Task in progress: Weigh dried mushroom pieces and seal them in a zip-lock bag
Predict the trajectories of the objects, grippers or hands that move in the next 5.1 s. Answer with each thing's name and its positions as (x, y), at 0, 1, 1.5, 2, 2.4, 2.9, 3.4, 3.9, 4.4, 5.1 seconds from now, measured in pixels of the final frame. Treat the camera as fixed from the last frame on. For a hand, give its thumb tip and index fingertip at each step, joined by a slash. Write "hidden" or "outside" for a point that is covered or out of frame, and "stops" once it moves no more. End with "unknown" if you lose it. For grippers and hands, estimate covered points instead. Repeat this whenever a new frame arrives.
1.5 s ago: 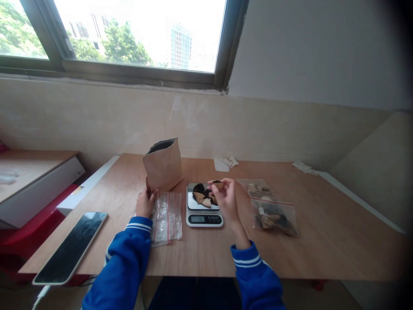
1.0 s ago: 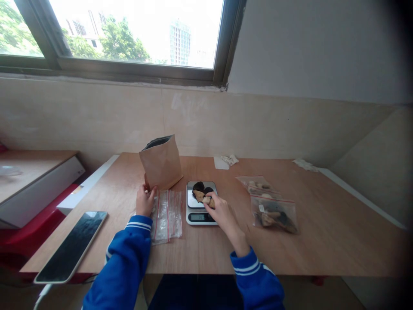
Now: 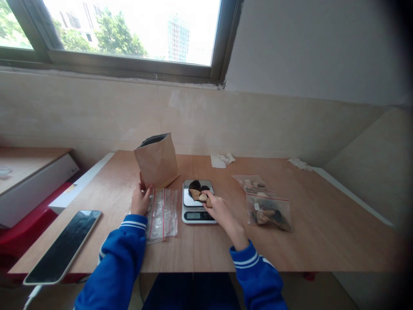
clear zip-lock bag with red seal: (161, 214) (161, 214) (161, 214) (161, 214) (161, 214) (161, 214) (150, 216) (167, 206) (175, 216) (175, 217)
small dried mushroom piece: (206, 200) (237, 206) stops
left hand: (152, 186)/(148, 185) (152, 186)/(147, 185) (152, 186)/(147, 186) (150, 188)/(144, 182) (137, 189)/(132, 183) (131, 193)/(133, 192) (155, 222)/(155, 211) (171, 228)/(170, 210) (177, 235)/(169, 214) (154, 210)/(156, 210)
right hand: (206, 204)/(202, 195) (229, 207)/(232, 207) (212, 202)/(209, 196) (195, 203)/(194, 198) (205, 203)/(201, 197) (218, 206)/(212, 201) (238, 220)/(234, 210) (191, 221)/(185, 212) (178, 227)/(180, 231) (214, 206)/(208, 200)

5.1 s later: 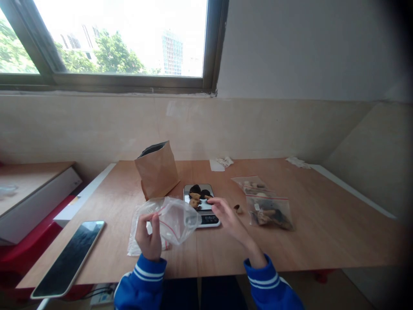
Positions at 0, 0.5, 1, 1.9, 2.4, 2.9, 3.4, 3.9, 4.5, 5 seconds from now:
clear zip-lock bag with red seal: (176, 220) (172, 212) (172, 212) (172, 213) (174, 213) (175, 216) (174, 214) (170, 214) (169, 220) (168, 217)
brown dried mushroom slice: (209, 199) (211, 198) (191, 193) hidden hidden hidden hidden hidden hidden hidden
tan dried mushroom chunk: (194, 203) (194, 203) (194, 204) (194, 205) (172, 197) (174, 208) hidden hidden hidden hidden
tan dried mushroom slice: (194, 196) (194, 196) (178, 195) hidden hidden hidden hidden hidden hidden hidden
dark dried mushroom cap: (195, 189) (195, 189) (195, 189) (195, 189) (195, 189) (195, 189) (193, 191) (196, 191) (189, 236) (190, 235)
left hand: (156, 216)/(158, 216) (158, 208)/(159, 208) (159, 205)/(161, 205) (159, 205)/(160, 207) (162, 207)/(163, 206) (161, 209)/(162, 210) (158, 208)/(161, 209) (152, 206)/(157, 204) (151, 206)/(157, 201) (148, 208)/(151, 209)
right hand: (214, 208)/(209, 203) (213, 201)/(211, 197) (187, 194)/(185, 187) (192, 205)/(189, 207) (176, 198)/(175, 197) (174, 203)/(171, 203) (194, 197)/(193, 186) (194, 190)/(191, 187) (164, 193)/(167, 197) (194, 240)/(192, 234)

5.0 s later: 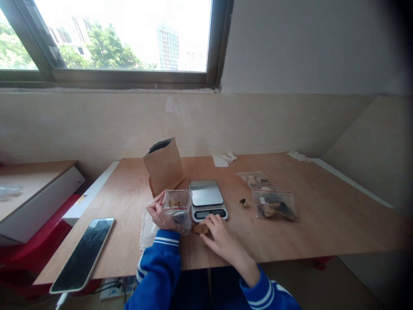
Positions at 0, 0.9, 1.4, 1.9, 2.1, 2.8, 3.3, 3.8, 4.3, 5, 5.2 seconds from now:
clear zip-lock bag with red seal: (178, 212) (180, 214) (197, 218) (217, 220) (220, 220) (212, 221) (211, 220) (214, 221) stops
left hand: (157, 204)/(161, 205) (159, 209)/(161, 210) (167, 217)/(172, 209) (194, 205)/(198, 212) (192, 205)/(198, 209) (187, 205)/(192, 214) (193, 212)/(193, 211) (194, 213)/(193, 212) (192, 212)/(193, 211) (192, 214)/(191, 213) (198, 215)/(195, 212)
right hand: (204, 234)/(201, 228) (191, 194)/(186, 191) (205, 211)/(198, 212) (241, 206)/(230, 208) (246, 205)/(236, 204) (239, 208)/(230, 209) (234, 210)/(229, 210) (239, 209)/(233, 209) (240, 209)/(232, 209) (237, 211)/(234, 210) (237, 212)/(235, 211)

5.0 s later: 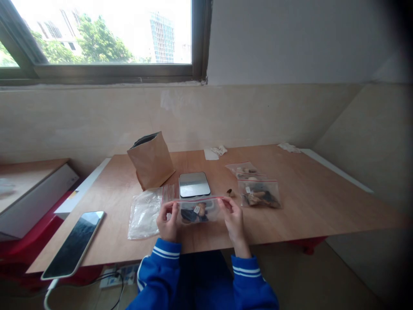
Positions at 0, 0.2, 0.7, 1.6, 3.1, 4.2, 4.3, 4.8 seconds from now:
left hand: (177, 205)/(177, 204) (182, 205)/(181, 203) (181, 205)/(180, 204) (183, 207)/(183, 206) (188, 210)/(188, 212) stops
right hand: (219, 200)/(218, 200) (219, 201)/(218, 201) (216, 202)/(216, 195) (213, 202)/(211, 199) (202, 207)/(201, 205) (195, 209)/(194, 209) stops

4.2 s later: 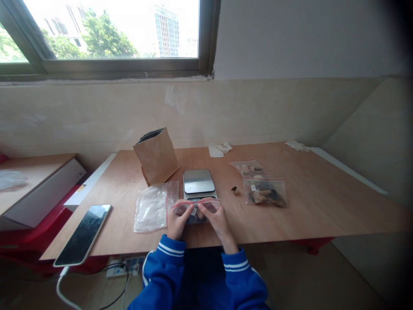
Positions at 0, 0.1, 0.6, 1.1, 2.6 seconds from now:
clear zip-lock bag with red seal: (196, 211) (197, 211) (196, 212) (196, 212) (267, 187)
left hand: (193, 207)/(192, 204) (193, 206)/(193, 203) (194, 207)/(193, 205) (187, 203)/(189, 203) (154, 183)/(151, 179)
right hand: (199, 205)/(198, 205) (199, 205)/(198, 205) (197, 204)/(197, 206) (211, 199)/(200, 205) (243, 190)/(246, 179)

